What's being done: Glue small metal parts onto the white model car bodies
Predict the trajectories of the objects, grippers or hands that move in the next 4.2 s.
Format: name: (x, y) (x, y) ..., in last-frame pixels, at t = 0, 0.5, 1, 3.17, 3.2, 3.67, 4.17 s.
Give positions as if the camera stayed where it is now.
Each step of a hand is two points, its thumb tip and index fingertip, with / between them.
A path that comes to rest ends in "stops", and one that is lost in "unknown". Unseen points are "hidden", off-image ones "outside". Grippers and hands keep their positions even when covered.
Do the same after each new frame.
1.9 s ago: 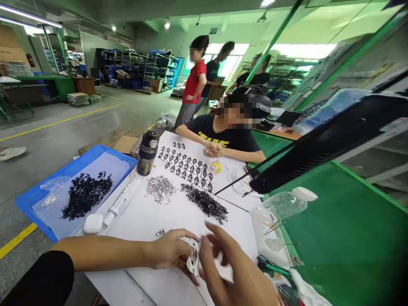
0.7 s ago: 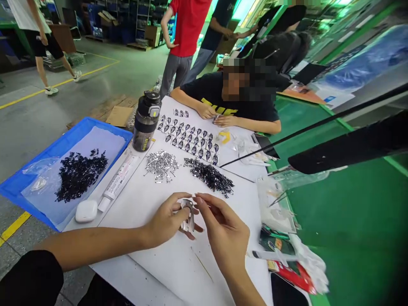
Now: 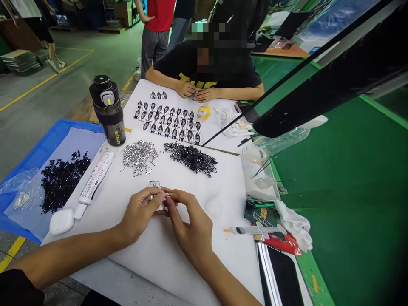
white model car body: (157, 195) (162, 208) (160, 214) (167, 215) stops
translucent glue bottle with long nozzle: (215, 207) (215, 207) (215, 207) (212, 271) (211, 270) (214, 265) (214, 263)
left hand: (168, 192)/(169, 198) (165, 197)/(166, 195) (164, 195)/(165, 203) (186, 228)/(177, 199) stops
right hand: (171, 201)/(167, 195) (173, 199)/(169, 196) (167, 199)/(169, 202) (197, 244)/(211, 278) (198, 244)/(210, 277) (197, 241)/(204, 270) (196, 239)/(203, 265)

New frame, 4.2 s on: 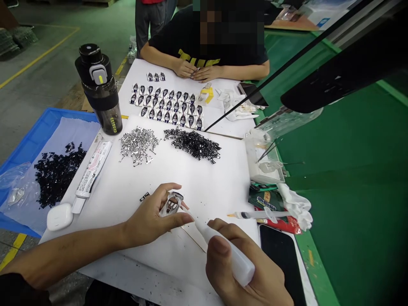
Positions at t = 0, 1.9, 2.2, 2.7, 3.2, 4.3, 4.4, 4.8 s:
translucent glue bottle with long nozzle: (228, 255) (251, 242) (203, 188) (199, 193) stops
left hand: (195, 217)/(182, 189) (183, 202)/(180, 190) (172, 191)/(175, 192) (175, 198)/(179, 195) (177, 202)/(178, 188) (185, 211)/(186, 194) stops
right hand: (207, 230)/(215, 256) (236, 219)/(224, 222) (193, 188)/(198, 182) (347, 209)/(351, 192) (299, 157)/(297, 152) (212, 224)/(224, 217) (218, 228)/(233, 224) (216, 222)/(231, 216)

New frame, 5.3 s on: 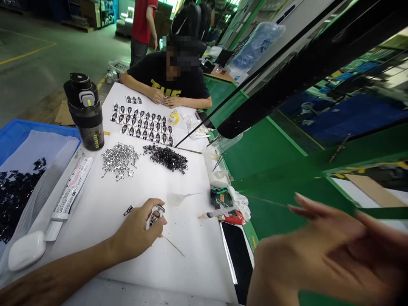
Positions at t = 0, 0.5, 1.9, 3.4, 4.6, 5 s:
white model car body: (154, 217) (154, 214) (159, 228) (160, 228) stops
syringe with orange tip: (217, 213) (217, 213) (194, 222) (193, 224) hidden (229, 233)
left hand: (164, 218)/(166, 208) (165, 216)/(165, 204) (170, 251)/(173, 208) (170, 255)/(172, 209) (172, 251)/(171, 206) (172, 251)/(175, 208)
right hand: (328, 208)/(331, 187) (249, 161)/(248, 159) (220, 208)/(188, 213) (215, 210)/(183, 219) unknown

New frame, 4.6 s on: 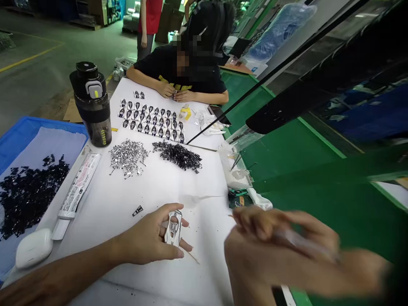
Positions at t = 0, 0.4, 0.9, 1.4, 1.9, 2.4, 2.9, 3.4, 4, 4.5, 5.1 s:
white model car body: (173, 229) (174, 230) (176, 233) (175, 232) (175, 233) (175, 230) (173, 230) (173, 226) (167, 212) (169, 212) (167, 209)
syringe with orange tip: hidden (257, 245) (225, 242) (221, 239) (222, 239) (232, 226) (242, 213) stops
small black car part: hidden hidden hidden hidden hidden hidden hidden hidden (184, 213) (172, 215) (167, 210)
left hand: (187, 261)/(184, 208) (187, 261)/(189, 211) (185, 262)/(190, 213) (185, 260)/(189, 213) (185, 260)/(189, 213) (185, 262)/(187, 210) (183, 263)/(189, 221) (183, 259)/(186, 212) (184, 227)/(170, 191) (166, 201)/(174, 194) (165, 200)/(172, 190)

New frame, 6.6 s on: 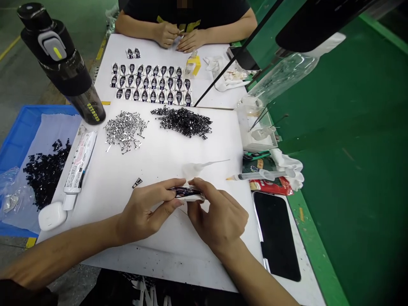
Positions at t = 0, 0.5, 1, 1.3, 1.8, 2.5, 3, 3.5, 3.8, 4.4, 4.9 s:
white model car body: (187, 195) (185, 191) (183, 192) (187, 194) (192, 200) (188, 201) (187, 199) (179, 197) (180, 198) (182, 198) (186, 207)
small black car part: (187, 192) (185, 188) (183, 189) (187, 191) (192, 196) (188, 197) (187, 196) (179, 194) (180, 195) (182, 195) (184, 204)
left hand: (178, 201)/(184, 207) (176, 197)/(178, 198) (175, 195)/(175, 194) (176, 199)/(178, 199) (178, 206)/(182, 205) (181, 211)/(187, 203) (179, 207)/(183, 200) (168, 197)/(175, 197) (168, 197)/(176, 200) (166, 197)/(177, 198) (173, 207)/(181, 198)
right hand: (196, 191)/(194, 176) (188, 191)/(189, 174) (184, 190)/(184, 177) (194, 191)/(195, 177) (200, 196)/(195, 183) (192, 200)/(194, 205) (191, 198)/(192, 194) (184, 194)/(184, 193) (185, 194)/(188, 190) (183, 196)/(189, 195) (190, 206)/(190, 206)

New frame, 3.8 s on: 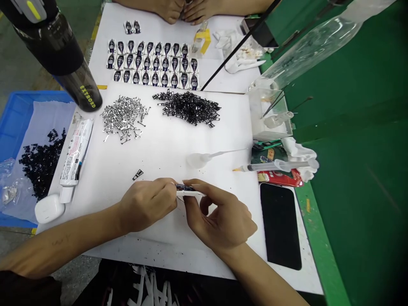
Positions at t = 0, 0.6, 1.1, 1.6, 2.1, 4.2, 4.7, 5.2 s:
white model car body: (185, 191) (187, 192) (191, 202) (188, 192) (184, 185) hidden hidden hidden
white model car body: hidden hidden hidden hidden hidden hidden (182, 48) (155, 185)
small black car part: (185, 188) (186, 188) (190, 198) (188, 188) (184, 182) hidden hidden hidden
left hand: (171, 190)/(180, 193) (169, 190)/(181, 192) (178, 201)/(187, 192) (176, 196)/(182, 191) (176, 192)/(181, 191) unknown
right hand: (190, 187)/(194, 183) (188, 189)/(195, 188) (195, 200)/(196, 201) (193, 191)/(194, 189) (189, 184)/(190, 177) (402, 200)/(388, 191) outside/(396, 192) (212, 215)/(206, 200)

